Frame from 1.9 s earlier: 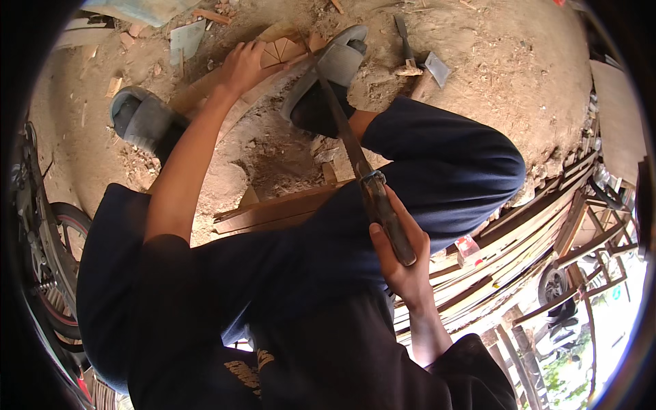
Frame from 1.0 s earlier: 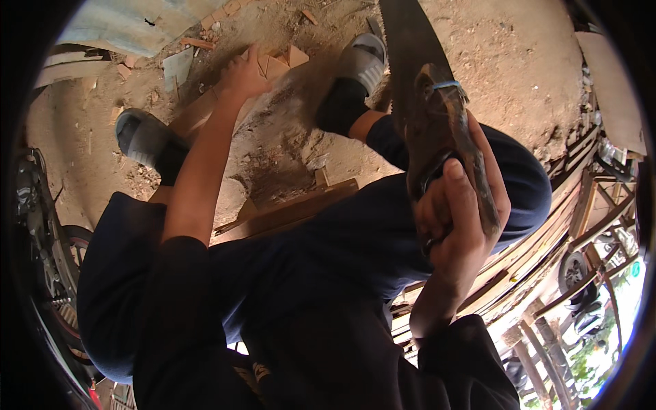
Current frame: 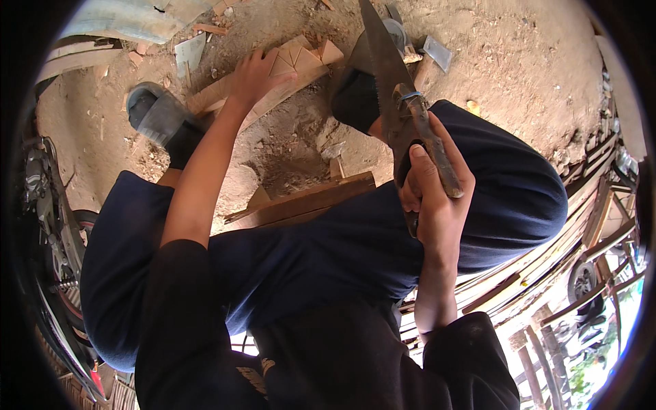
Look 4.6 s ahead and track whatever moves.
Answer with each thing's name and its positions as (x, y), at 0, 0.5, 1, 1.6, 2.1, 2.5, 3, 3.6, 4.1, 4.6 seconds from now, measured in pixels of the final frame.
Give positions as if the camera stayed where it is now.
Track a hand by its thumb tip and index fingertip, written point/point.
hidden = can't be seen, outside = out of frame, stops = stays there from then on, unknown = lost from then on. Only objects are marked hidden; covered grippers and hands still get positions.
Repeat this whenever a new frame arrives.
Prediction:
hand saw with wooden handle: (404, 102) (376, 136) (369, 153) (351, 154) (353, 137) (349, 126) (361, 156) (346, 110) (356, 148) (348, 119)
left hand: (294, 78)/(274, 52) (300, 64)/(280, 37) (297, 64)/(277, 37) (296, 61)/(274, 39) (294, 63)/(272, 37) (300, 66)/(278, 44) (297, 67)/(269, 45) (295, 65)/(266, 50) stops
right hand: (413, 150)/(422, 120) (381, 188)/(399, 153) (374, 208)/(393, 165) (350, 223)/(375, 180) (360, 212)/(380, 164) (346, 181)/(366, 142) (361, 202)/(373, 165) (346, 156)/(356, 123) (364, 201)/(370, 164) (357, 183)/(363, 147)

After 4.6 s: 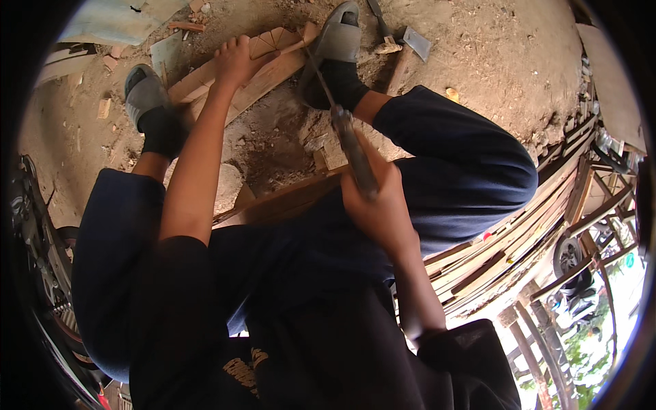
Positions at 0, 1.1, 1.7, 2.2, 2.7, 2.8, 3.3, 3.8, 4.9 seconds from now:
hand saw with wooden handle: (337, 114) (339, 116) (339, 114) (345, 123) (354, 150) (350, 126) (348, 140) (352, 147) (344, 121)
left hand: (278, 60)/(245, 46) (281, 59)/(245, 44) (281, 50)/(246, 44) (279, 48)/(247, 41) (281, 45)/(259, 35) (287, 40)/(270, 34) (277, 23)/(267, 40) (278, 25)/(268, 39) (273, 26)/(260, 37)
right hand: (349, 177)/(352, 140) (352, 174)/(352, 130) (354, 179)/(361, 136) (358, 185)/(362, 142) (367, 200)/(370, 161) (360, 190)/(364, 152) (358, 197)/(365, 157) (359, 196)/(365, 156) (349, 181)/(354, 147)

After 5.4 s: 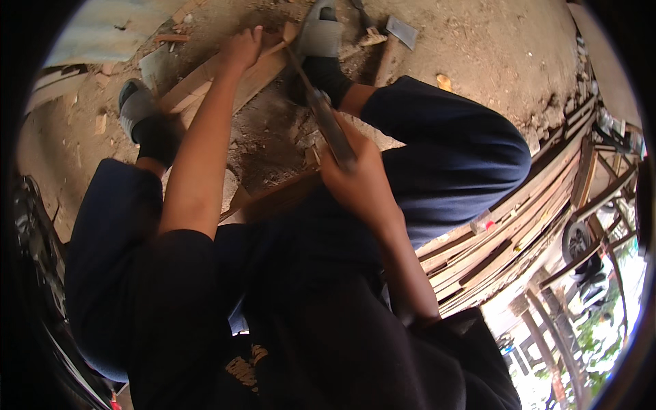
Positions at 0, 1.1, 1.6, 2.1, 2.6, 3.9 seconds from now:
hand saw with wooden handle: (314, 97) (326, 116) (325, 144) (326, 99) (345, 157) (321, 102)
curved wooden piece with pencil marks: (222, 65) (220, 63) (216, 65) (211, 71) (205, 71) (203, 72)
left hand: (259, 26)/(250, 35) (259, 27)/(248, 34) (255, 25)/(245, 33) (265, 25)/(256, 36) stops
right hand: (331, 153)/(334, 118) (336, 177)/(339, 139) (337, 187)/(341, 146) (344, 155)/(341, 123) (356, 198)/(354, 163) (352, 180)/(347, 142)

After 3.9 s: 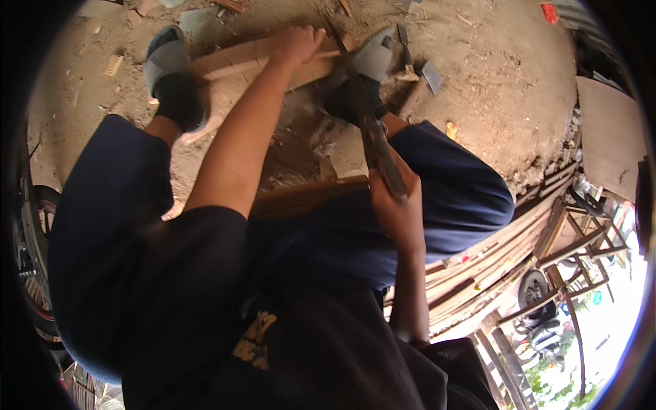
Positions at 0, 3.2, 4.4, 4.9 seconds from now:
hand saw with wooden handle: (369, 123) (357, 109) stops
right hand: (379, 199)/(380, 164) (354, 154)/(365, 124) (352, 156)/(366, 125) (350, 157)/(365, 127)

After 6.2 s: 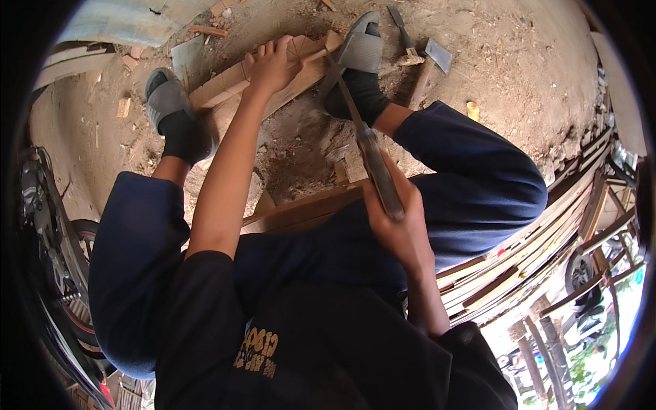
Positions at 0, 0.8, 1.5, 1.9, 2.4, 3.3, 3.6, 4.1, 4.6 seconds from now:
hand saw with wooden handle: (364, 133) (370, 130) (361, 120) (367, 134) (388, 183) (372, 146) (373, 143) (391, 185) (368, 151)
left hand: (301, 65)/(288, 37) (307, 65)/(284, 40) (313, 62)/(280, 37) (300, 61)/(265, 43) (306, 63)/(264, 45) (302, 43)/(280, 44) (305, 43)/(280, 44) (313, 49)/(281, 43) (312, 64)/(279, 46)
right hand: (370, 189)/(380, 151) (385, 189)/(389, 152) (369, 189)/(378, 146) (368, 188)/(378, 147) (388, 240)/(399, 195) (382, 201)/(389, 162) (385, 204)/(389, 167) (397, 232)/(405, 195) (378, 205)/(384, 164)

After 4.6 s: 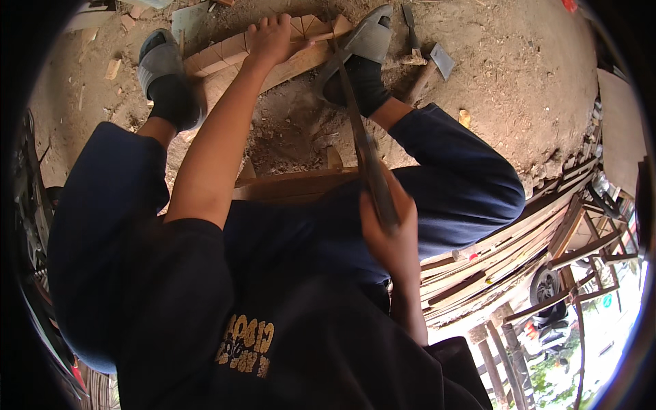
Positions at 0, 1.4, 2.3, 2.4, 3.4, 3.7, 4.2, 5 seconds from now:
hand saw with wooden handle: (363, 143) (363, 143) (362, 125) (363, 143) (366, 89) (369, 87) (355, 87) (343, 82)
right hand: (366, 198)/(377, 158) (365, 199)/(378, 164) (362, 174)/(371, 137) (364, 184)/(374, 148) (378, 138)/(378, 106) (386, 139)/(383, 107) (359, 141)/(365, 110) (338, 134)/(349, 104)

